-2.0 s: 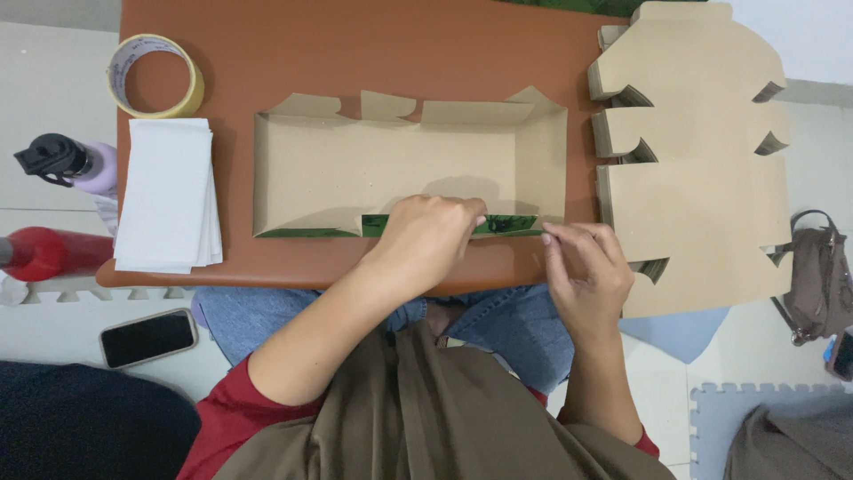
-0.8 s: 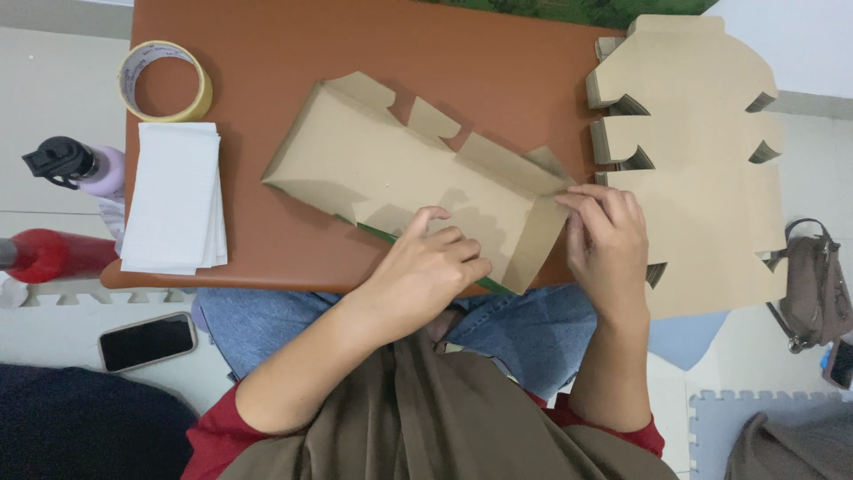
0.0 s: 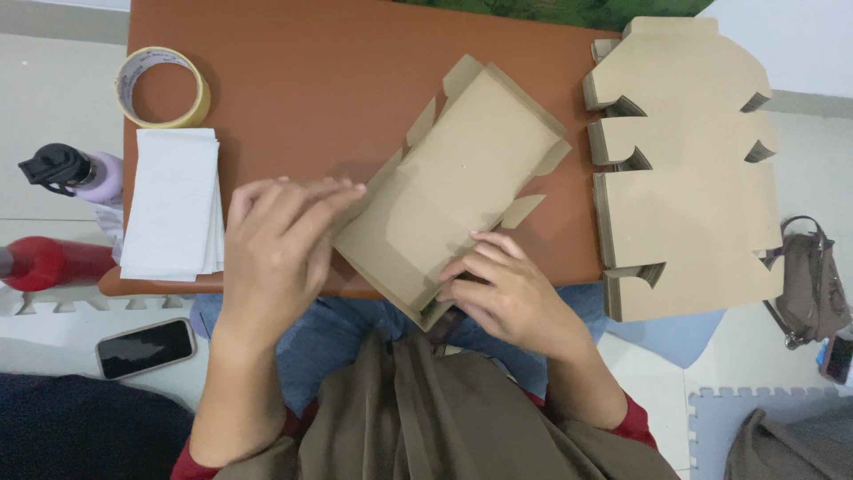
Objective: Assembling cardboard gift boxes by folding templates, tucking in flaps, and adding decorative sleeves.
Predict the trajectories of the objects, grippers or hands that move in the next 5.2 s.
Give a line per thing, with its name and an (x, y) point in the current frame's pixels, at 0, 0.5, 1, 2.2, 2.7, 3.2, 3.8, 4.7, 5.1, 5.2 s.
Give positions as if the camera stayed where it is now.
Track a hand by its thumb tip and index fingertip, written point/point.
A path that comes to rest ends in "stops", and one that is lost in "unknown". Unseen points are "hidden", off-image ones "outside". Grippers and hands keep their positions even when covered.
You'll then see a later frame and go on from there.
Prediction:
green and kraft floral cardboard box: (450, 193) (460, 179) (462, 177) (470, 175) (466, 168) (438, 145) (434, 157) (425, 155) (441, 152) (447, 150)
left hand: (335, 219)/(365, 195) (380, 266)/(367, 272) (404, 264)/(404, 266) (417, 256)/(409, 259) (419, 262)/(411, 260) (406, 303)/(423, 259) (381, 238)/(400, 223) (412, 235)/(404, 239) (425, 271)/(426, 226) (431, 287)/(424, 223)
right hand: (449, 295)/(446, 300) (427, 252)/(423, 239) (444, 241)/(425, 251) (495, 235)/(494, 241) (449, 245)/(440, 255) (485, 242)/(476, 223) (462, 285)/(462, 245) (442, 267)/(433, 259) (419, 290)/(419, 246) (432, 299)/(435, 241)

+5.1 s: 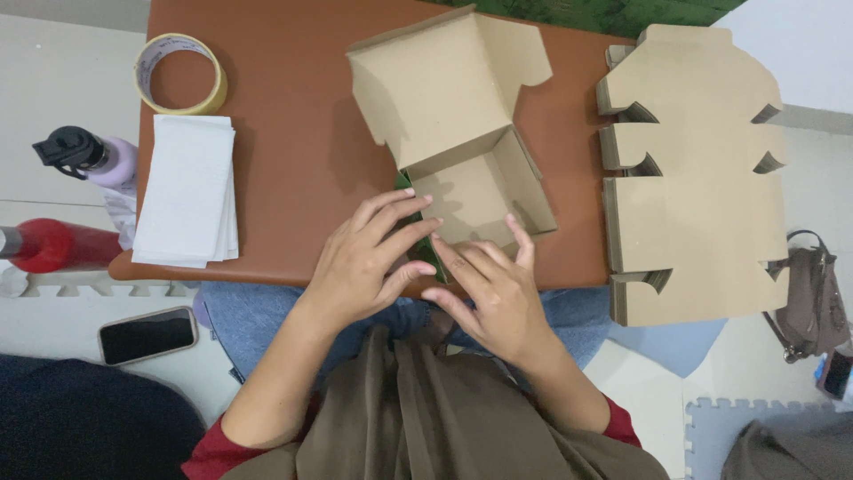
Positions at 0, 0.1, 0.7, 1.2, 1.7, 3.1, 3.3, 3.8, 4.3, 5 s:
green and kraft floral cardboard box: (456, 149) (461, 148) (480, 131) (480, 131) (480, 131) (480, 131) (480, 131) (480, 131) (480, 131) (494, 132)
white folded paper napkin: (184, 189) (184, 189) (184, 189) (184, 189) (173, 181) (495, 165) (492, 179) (477, 194) stops
left hand: (438, 266)/(440, 221) (443, 282)/(439, 218) (384, 248)/(386, 225) (144, 250)/(131, 225) (131, 250)/(125, 225) (430, 170)/(430, 131) (442, 171)/(449, 177) (427, 186)/(431, 197) (452, 63)/(439, 32) (400, 81)/(389, 81)
right hand: (430, 285)/(432, 241) (443, 294)/(449, 237) (465, 259)/(460, 244) (201, 266)/(193, 241) (196, 243)/(190, 231) (569, 177)/(546, 169) (530, 192)/(522, 192) (498, 184)/(504, 199) (585, 77)/(595, 76) (614, 111)/(625, 91)

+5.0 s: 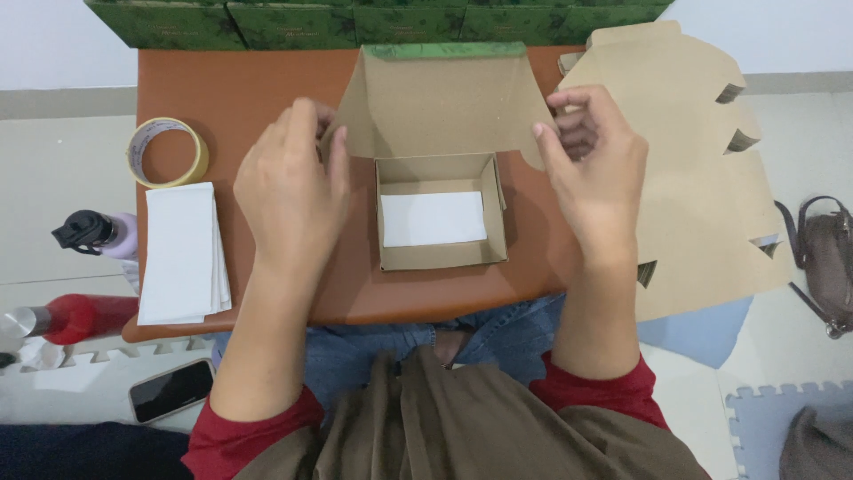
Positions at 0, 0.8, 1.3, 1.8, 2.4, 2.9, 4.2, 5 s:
green and kraft floral cardboard box: (440, 163) (444, 205) (441, 208) (441, 207) (443, 213) (440, 216) (438, 162) outside
left hand: (336, 135)/(324, 137) (366, 243)/(359, 180) (365, 256)/(361, 184) (370, 250)/(373, 194) (395, 281)/(395, 244) (382, 268)/(393, 257) (371, 215)/(387, 205) outside
right hand: (541, 128)/(547, 109) (521, 229)/(514, 176) (519, 240)/(505, 182) (514, 239)/(507, 183) (497, 265)/(499, 220) (497, 266)/(493, 262) (502, 209)/(496, 207) outside

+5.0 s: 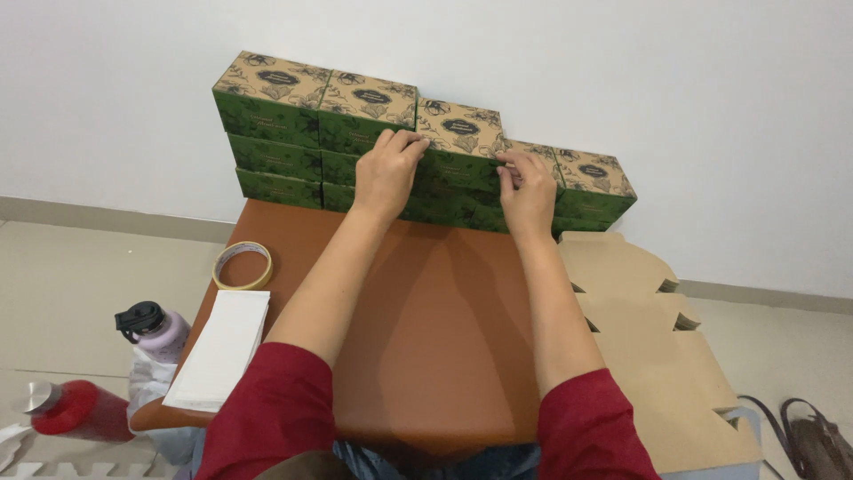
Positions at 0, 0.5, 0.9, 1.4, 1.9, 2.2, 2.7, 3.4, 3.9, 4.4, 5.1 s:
green and kraft floral cardboard box: (458, 144) (454, 128) (526, 214) (526, 214) (526, 214) (526, 214) (526, 214) (526, 214) (526, 214) hidden hidden
green and kraft cardboard box template: (642, 336) (642, 336) (642, 336) (642, 336) (642, 336) (642, 336) (642, 336) (642, 336) (642, 336) (626, 341) (622, 338)
left hand: (420, 153)/(425, 146) (418, 136)/(424, 129) (432, 264)/(431, 244) (426, 381)/(426, 345) (431, 386)/(427, 345) (429, 388)/(427, 346) (431, 389)/(429, 348) (431, 387)/(429, 346) (431, 388)/(430, 346) outside/(614, 428) outside/(621, 441)
right hand: (504, 168)/(499, 156) (499, 155)/(494, 143) (463, 260)/(474, 227) (450, 394)/(452, 363) (451, 398)/(452, 367) outside outside outside (448, 402)/(458, 361) (716, 457)/(702, 409) outside/(729, 427)

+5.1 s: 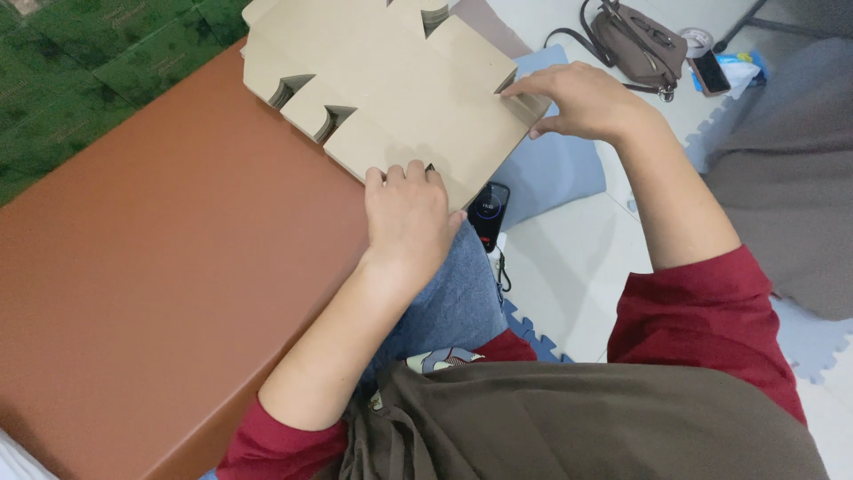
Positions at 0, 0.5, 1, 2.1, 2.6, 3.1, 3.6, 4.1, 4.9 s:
green and kraft cardboard box template: (393, 80) (386, 69) (330, 138) (156, 261) (147, 254) (152, 259) (206, 312) (200, 280) (190, 288)
left hand: (463, 215)/(428, 193) (439, 170)/(420, 183) (308, 286)/(314, 252) (129, 380)/(81, 372) (109, 388)/(101, 380) (122, 378)/(103, 345) outside/(181, 422) (127, 373)/(86, 374) (100, 392)/(55, 373)
right hand: (537, 137)/(503, 95) (531, 98)/(512, 90) (474, 175)/(464, 179) (258, 290)/(221, 272) (150, 427)/(91, 368) (275, 316)/(246, 247) (373, 290)/(315, 293) (276, 233)/(253, 188) (139, 399)/(96, 361)

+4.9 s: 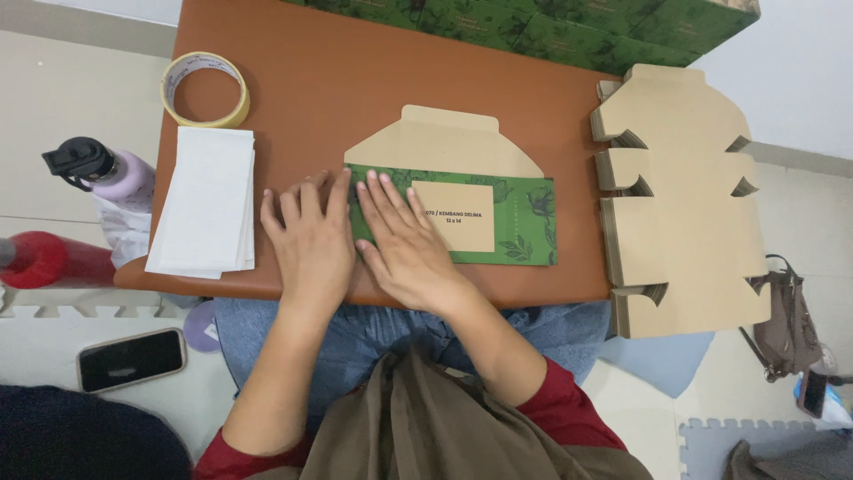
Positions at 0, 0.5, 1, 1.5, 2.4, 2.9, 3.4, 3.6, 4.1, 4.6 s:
green and kraft cardboard box template: (450, 200) (455, 203) (462, 194) (444, 201) (440, 201) (455, 199) (479, 212) (440, 213) (431, 213) (431, 217)
left hand: (344, 210)/(343, 171) (416, 266)/(402, 241) (443, 234)/(399, 185) (448, 230)/(440, 182) (445, 231)/(437, 184) (500, 260)/(484, 226) (402, 245)/(375, 201) (401, 243)/(388, 194) (402, 243)/(413, 217) (401, 246)/(412, 218)
right hand: (365, 242)/(364, 188) (516, 223)/(527, 181) (495, 262)/(510, 235) (489, 263)/(523, 212) (481, 275)/(501, 224) (528, 233)/(530, 232) (587, 220)/(630, 193) (491, 242)/(499, 198) (444, 221)/(434, 182) (437, 163)/(467, 110)

